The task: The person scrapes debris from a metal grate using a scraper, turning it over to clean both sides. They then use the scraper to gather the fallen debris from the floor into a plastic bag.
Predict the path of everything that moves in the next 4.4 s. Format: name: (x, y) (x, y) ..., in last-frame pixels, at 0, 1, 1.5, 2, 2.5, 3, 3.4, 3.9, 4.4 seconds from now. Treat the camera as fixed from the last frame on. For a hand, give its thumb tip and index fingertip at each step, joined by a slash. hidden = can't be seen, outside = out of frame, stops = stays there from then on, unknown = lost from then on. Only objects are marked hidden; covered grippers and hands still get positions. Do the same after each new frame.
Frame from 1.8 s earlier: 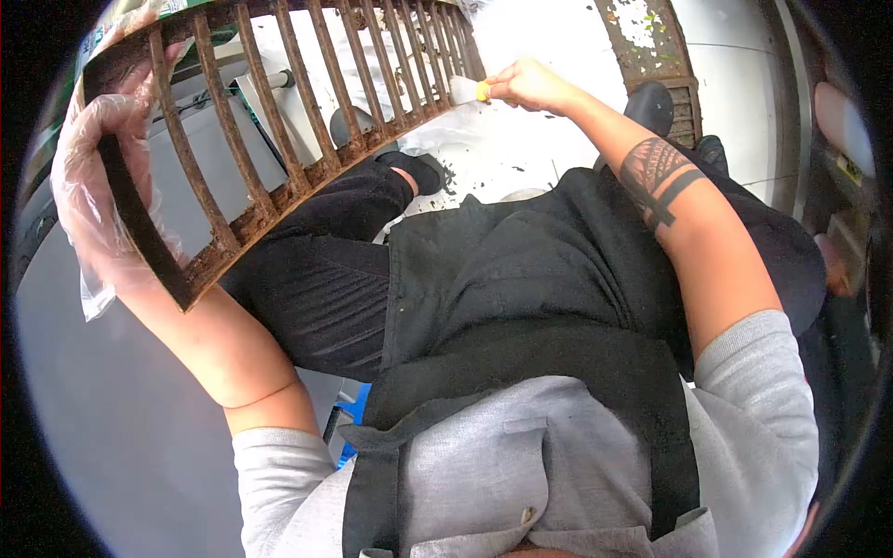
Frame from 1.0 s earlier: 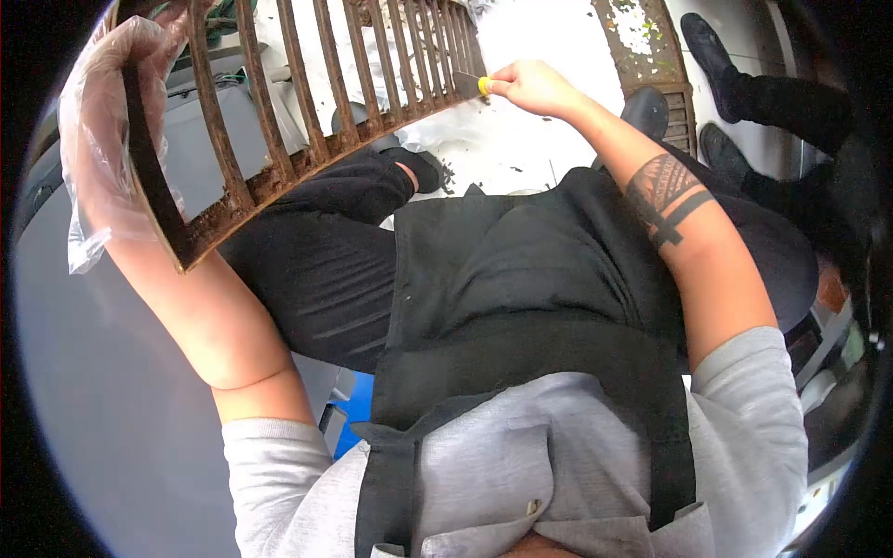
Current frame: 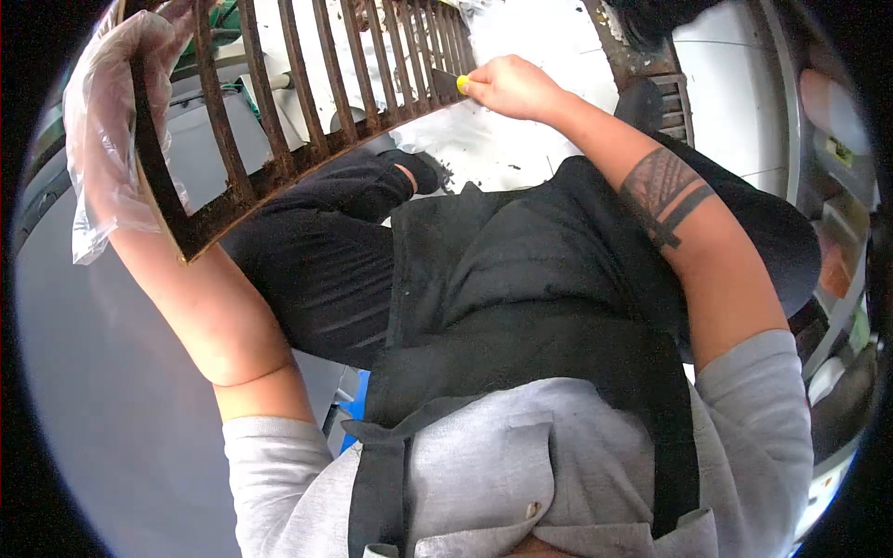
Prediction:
rusty metal grate: (324, 53) (343, 52) (342, 55) (338, 53) (332, 57) (323, 58) (321, 58) (318, 61) (326, 50)
yellow-handled scraper: (462, 85) (455, 87) (455, 63) (439, 85) (456, 67) (441, 89) (466, 118) (433, 86) (449, 103)
left hand: (137, 34)/(157, 19) (155, 33)/outside (142, 37)/outside (146, 34)/outside (154, 33)/outside (151, 32)/(161, 13) (147, 32)/(158, 16) (141, 29)/(151, 17) (149, 29)/(155, 3)
right hand: (467, 86)/(479, 93) (460, 80)/(470, 106) (462, 62)/(478, 77) (440, 78)/(460, 89) (462, 68)/(470, 80) (452, 86)/(470, 106) (472, 131)/(466, 108) (448, 85)/(454, 82) (451, 105)/(470, 128)

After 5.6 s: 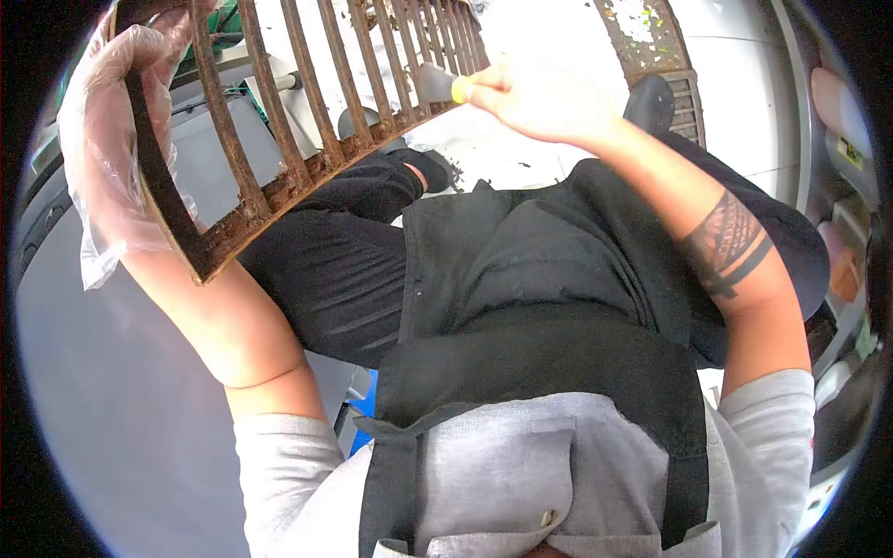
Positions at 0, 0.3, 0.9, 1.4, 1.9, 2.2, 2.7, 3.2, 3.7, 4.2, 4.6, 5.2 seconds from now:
rusty metal grate: (342, 59) (340, 59) (339, 63) (340, 60) (342, 60) (346, 58) (363, 46) (343, 57) (249, 89) (334, 70) (322, 113) (235, 158)
yellow-handled scraper: (459, 89) (452, 106) (434, 90) (447, 115) (421, 75) (429, 74) (430, 80) (423, 78) (423, 85) (470, 152) (506, 176) (456, 101)
left hand: (150, 29)/(154, 6) (157, 33)/(164, 12) (156, 38)/(158, 17) (156, 28)/(162, 17) (151, 37)/(155, 14) (157, 10)/outside (157, 15)/outside (158, 19)/outside unknown
right hand: (458, 95)/(478, 97) (460, 107)/(489, 134) (434, 99)/(462, 120) (449, 117)/(463, 149) (432, 52)/(458, 42) (432, 68)/(447, 62) (430, 70)/(443, 72) (417, 66)/(445, 54) (428, 89)/(475, 84) (484, 158)/(499, 162) (517, 175)/(535, 191) (457, 112)/(480, 94)

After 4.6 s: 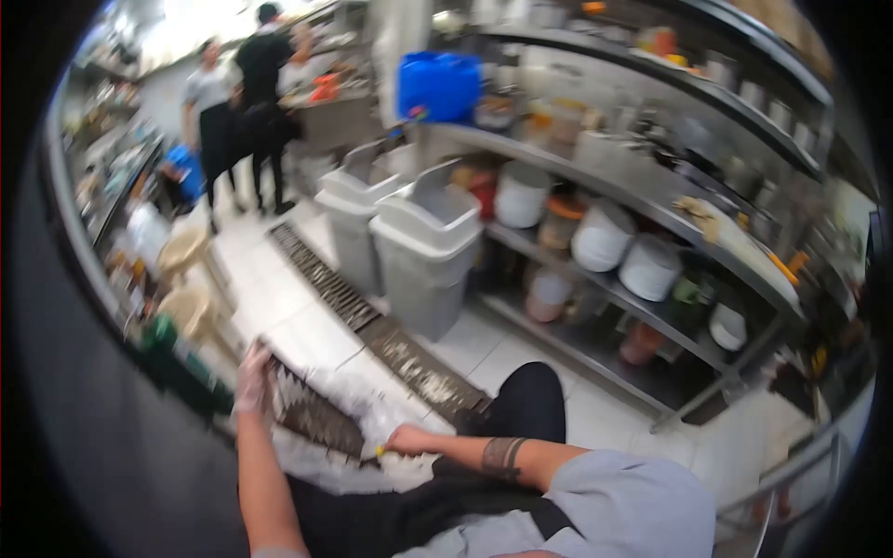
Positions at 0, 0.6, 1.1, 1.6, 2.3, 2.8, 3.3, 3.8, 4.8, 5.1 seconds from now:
rusty metal grate: (313, 412) (297, 402) (304, 401) (308, 403) (311, 404) (317, 405) (313, 391) (309, 395) (326, 388) (322, 386)
yellow-handled scraper: (380, 451) (353, 430) (340, 416) (343, 433) (345, 419) (360, 405) (338, 401) (349, 402) (434, 347) (386, 394)
left hand: (266, 349)/(267, 334) (261, 358)/(256, 351) (279, 380)/(268, 343) (283, 383)/(266, 350) (277, 380)/(273, 357) (285, 371)/(271, 363) (288, 377)/(267, 343) (280, 375)/(258, 347) (277, 346)/(279, 333) (256, 338)/(264, 320)
right hand: (383, 447)/(396, 455) (353, 431)/(361, 429) (348, 417)/(350, 415) (349, 425)/(361, 425) (353, 418)/(357, 420) (363, 402)/(366, 412) (340, 400)/(341, 409) (349, 400)/(349, 405) (439, 348)/(444, 348) (400, 397)/(396, 399)

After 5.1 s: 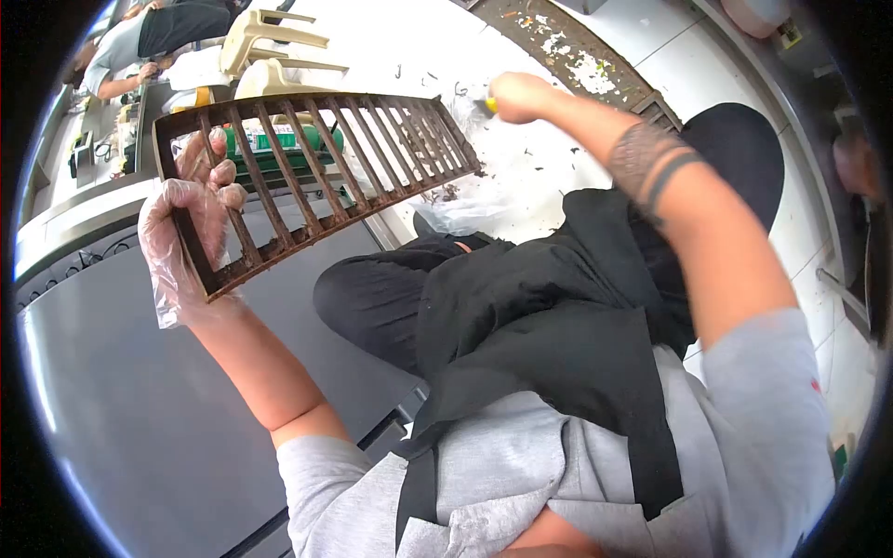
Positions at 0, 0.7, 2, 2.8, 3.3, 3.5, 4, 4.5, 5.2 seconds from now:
rusty metal grate: (332, 160) (301, 155) (308, 165) (287, 166) (290, 162) (287, 155) (290, 153) (285, 145) (295, 144)
yellow-handled scraper: (490, 105) (453, 115) (450, 130) (429, 103) (454, 125) (438, 78) (453, 92) (456, 84) (461, 100)
left hand: (186, 196)/(213, 135) (171, 232)/(185, 150) (185, 222)/(194, 156) (166, 240)/(173, 175) (169, 244)/(175, 172) (161, 247)/(166, 169) stops
right hand: (510, 108)/(507, 108) (467, 121)/(460, 115) (467, 133)/(458, 130) (445, 106)/(435, 99) (476, 123)/(461, 123) (460, 83)/(446, 77) (475, 101)/(458, 94) (477, 92)/(460, 84) (474, 107)/(462, 97)

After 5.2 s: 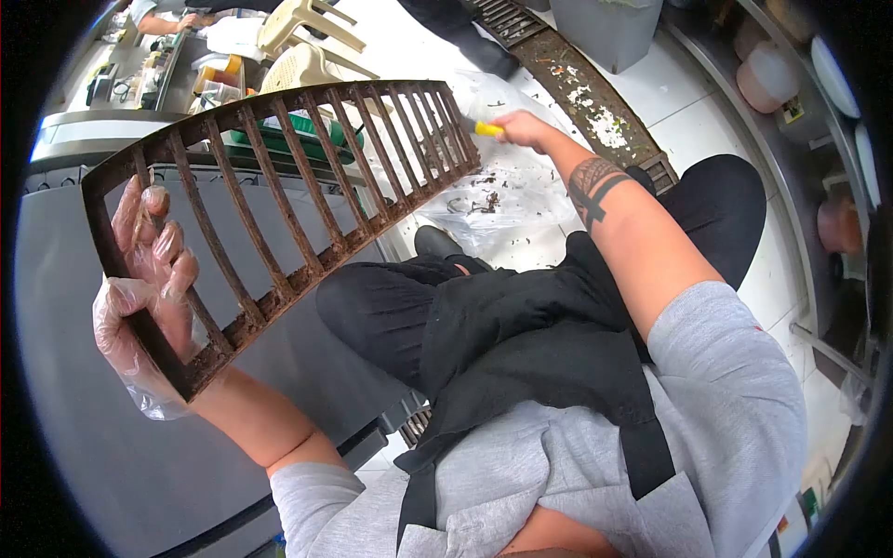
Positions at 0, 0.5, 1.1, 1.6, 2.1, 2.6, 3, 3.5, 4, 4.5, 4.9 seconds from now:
rusty metal grate: (307, 179) (275, 213) (377, 184) (404, 185) (365, 180) (381, 191) (433, 210) (418, 194) (402, 179) (426, 175) (424, 167)
yellow-handled scraper: (484, 128) (541, 161) (538, 113) (525, 113) (554, 120) (564, 124) (567, 122) (560, 118) (516, 172) (488, 206) (501, 193)
left hand: (132, 301)/(148, 182) (152, 306)/(158, 182) (336, 160)/(343, 157) (352, 183)/(324, 171) (231, 170)/(240, 143) (266, 179)/(267, 151) (340, 196)/(373, 181) (303, 194)/(352, 162) (265, 208)/(276, 167) (322, 166)/(317, 151) (312, 166)/(323, 138)
right hand: (497, 139)/(485, 125) (557, 163)/(547, 159) (563, 107)/(557, 104) (539, 111)/(538, 100) (570, 121)/(568, 115) (578, 127)/(577, 121) (577, 126)/(577, 118) (575, 113)/(577, 112) (521, 147)/(521, 149) (498, 196)/(497, 202) (520, 187)/(515, 188)

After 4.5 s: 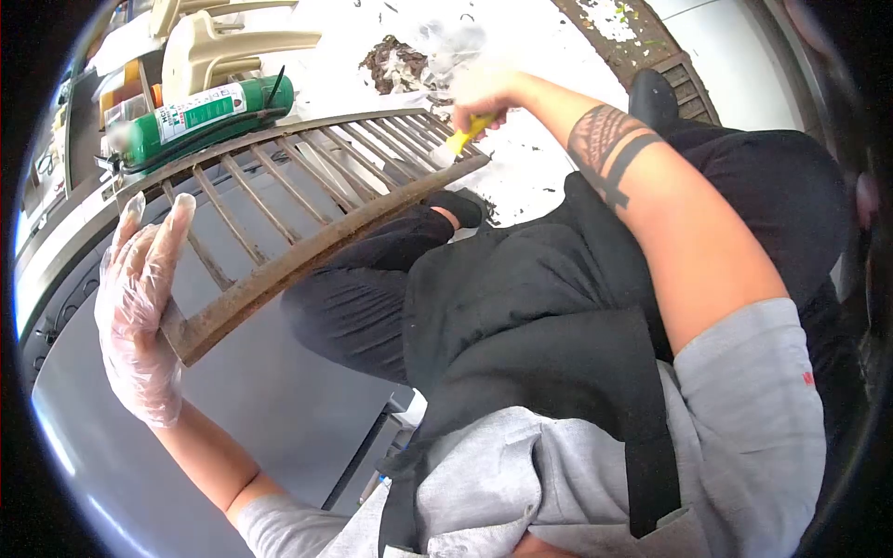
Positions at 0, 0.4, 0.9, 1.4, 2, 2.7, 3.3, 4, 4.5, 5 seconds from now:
rusty metal grate: (328, 179) (324, 163) (316, 152) (321, 159) (327, 163) (308, 176) (300, 181) (301, 181) (304, 179) (295, 174)
yellow-handled scraper: (459, 141) (475, 118) (508, 117) (479, 117) (483, 119) (467, 82) (456, 112) (446, 109) (441, 99) (486, 128)
left hand: (161, 286)/(179, 209) (163, 266)/(175, 193) (142, 268)/(153, 196) (121, 278)/(143, 201) (139, 274)/(154, 189) (127, 306)/(140, 212) (107, 332)/(98, 253) (100, 337)/(92, 246) (96, 369)/(85, 245) (63, 329)/(89, 221)
right hand: (469, 128)/(470, 133) (498, 108)/(492, 108) (514, 99)/(517, 98) (493, 110)/(486, 109) (490, 105)/(492, 111) (487, 81)/(489, 80) (466, 111)/(469, 108) (461, 108)/(462, 106) (453, 92)/(455, 90) (488, 118)/(489, 125)

